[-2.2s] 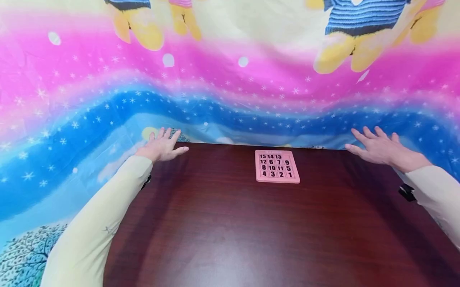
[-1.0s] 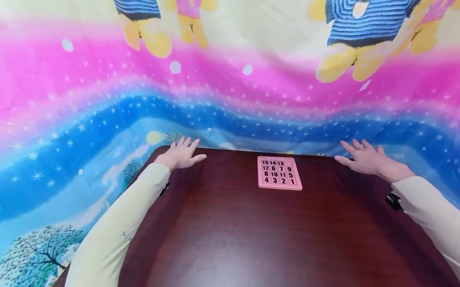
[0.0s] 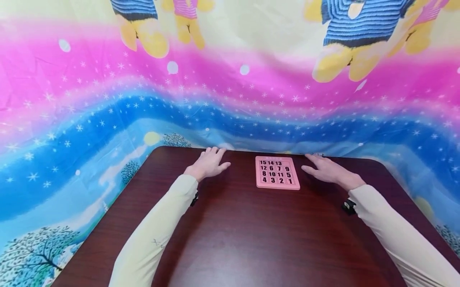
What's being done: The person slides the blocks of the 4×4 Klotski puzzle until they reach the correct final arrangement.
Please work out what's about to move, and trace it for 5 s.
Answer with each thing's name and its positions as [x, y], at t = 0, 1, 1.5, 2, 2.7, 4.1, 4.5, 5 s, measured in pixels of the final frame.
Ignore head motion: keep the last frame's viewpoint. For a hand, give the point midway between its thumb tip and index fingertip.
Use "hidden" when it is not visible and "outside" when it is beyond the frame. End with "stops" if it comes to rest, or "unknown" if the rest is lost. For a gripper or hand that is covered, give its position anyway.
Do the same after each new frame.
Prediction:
pink number puzzle board: [277, 172] [277, 172] [275, 175] [274, 180] [272, 191] [265, 220] stops
pink tile 13: [279, 163] [279, 163] [278, 165] [276, 170] [273, 179] [267, 204] stops
pink tile 14: [271, 163] [271, 163] [270, 165] [268, 170] [265, 180] [258, 204] stops
pink tile 15: [263, 163] [263, 163] [262, 164] [260, 170] [256, 179] [248, 204] stops
pink tile 12: [263, 168] [263, 168] [262, 169] [261, 176] [257, 186] [248, 213] stops
pink tile 8: [264, 174] [264, 174] [262, 176] [261, 182] [258, 193] [249, 223] stops
pink tile 4: [264, 179] [264, 179] [262, 182] [262, 188] [258, 201] [250, 233] [246, 233] [246, 233]
pink tile 3: [273, 180] [273, 180] [271, 183] [270, 189] [268, 201] [260, 234] stops
pink tile 2: [282, 181] [282, 181] [279, 183] [279, 190] [277, 201] [271, 234] [268, 235] [268, 235]
pink tile 1: [290, 181] hidden hidden [288, 190] [287, 202] [282, 235] [279, 236] [279, 236]
pink tile 5: [289, 175] [289, 175] [287, 177] [287, 183] [285, 194] [280, 223] stops
pink tile 9: [287, 169] [287, 169] [286, 171] [285, 177] [283, 186] [278, 213] stops
left hand: [230, 156] [254, 165] [262, 176] [263, 182] [260, 193] unknown
right hand: [307, 160] [294, 175] [293, 179] [293, 186] [291, 197] [289, 227] [280, 223] [268, 221]

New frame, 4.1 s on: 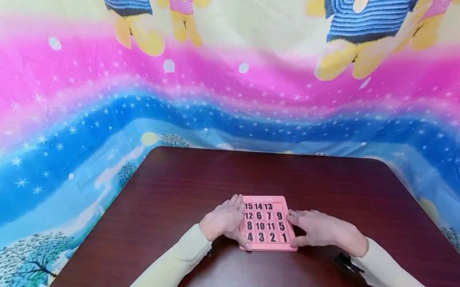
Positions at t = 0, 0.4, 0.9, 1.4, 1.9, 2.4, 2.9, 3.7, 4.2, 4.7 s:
right hand: [291, 231] [281, 227] [269, 225] [268, 224] [268, 223] [270, 222] [274, 222] [270, 220] [258, 220] [262, 220]

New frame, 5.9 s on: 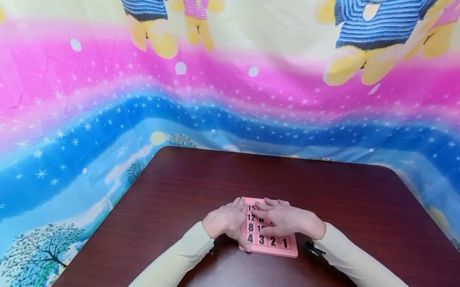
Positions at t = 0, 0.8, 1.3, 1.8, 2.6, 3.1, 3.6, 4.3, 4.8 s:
pink tile 15: [252, 208] [253, 208] [258, 209] [261, 209] stops
right hand: [257, 223] [257, 222] [263, 222] [267, 222] [259, 234] [258, 232] [257, 227] [259, 233] [258, 248]

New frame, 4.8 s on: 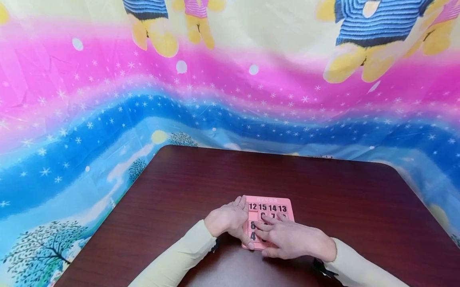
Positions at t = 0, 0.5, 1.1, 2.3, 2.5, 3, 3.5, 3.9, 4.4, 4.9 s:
pink tile 8: [253, 226] [253, 225] [253, 220] [253, 215] stops
pink tile 4: [253, 237] [253, 237] [253, 237] [253, 236] [253, 235] [253, 233] [252, 225] stops
right hand: [259, 244] [259, 244] [257, 238] [262, 259] [262, 260] [259, 256] [260, 246] [272, 254] [272, 258] [269, 257]

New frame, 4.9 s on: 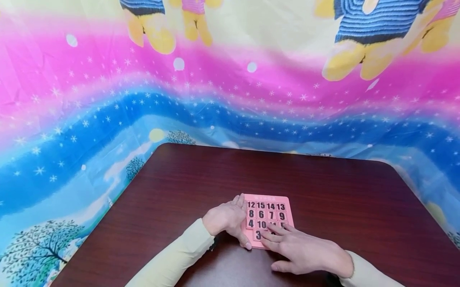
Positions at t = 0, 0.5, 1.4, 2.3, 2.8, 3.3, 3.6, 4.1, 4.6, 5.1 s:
pink tile 2: hidden hidden hidden [273, 236] [266, 236] [262, 235] stops
pink tile 1: hidden hidden hidden hidden hidden hidden hidden [285, 238] [276, 237] [274, 237]
right hand: [267, 255] [263, 253] [269, 252] [282, 256] [275, 255] [272, 253] [285, 250] [292, 253] [284, 254] [286, 242]

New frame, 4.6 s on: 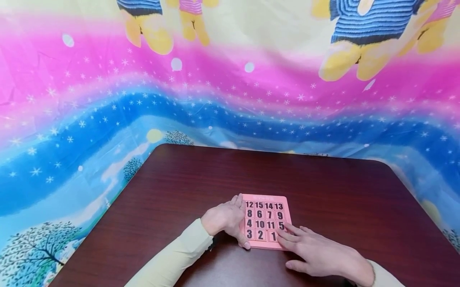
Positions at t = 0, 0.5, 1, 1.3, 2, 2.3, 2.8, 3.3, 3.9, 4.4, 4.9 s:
pink tile 5: [282, 226] [281, 226] [282, 227] [282, 233] [283, 237] stops
pink tile 9: [280, 215] [280, 215] [280, 215] [280, 215] [280, 215] [279, 216] [280, 218] [282, 224] stops
right hand: [282, 253] [284, 241] [286, 243] [288, 249] [286, 232] [284, 227] [284, 230] [285, 237] [286, 233] [282, 219] [282, 220]

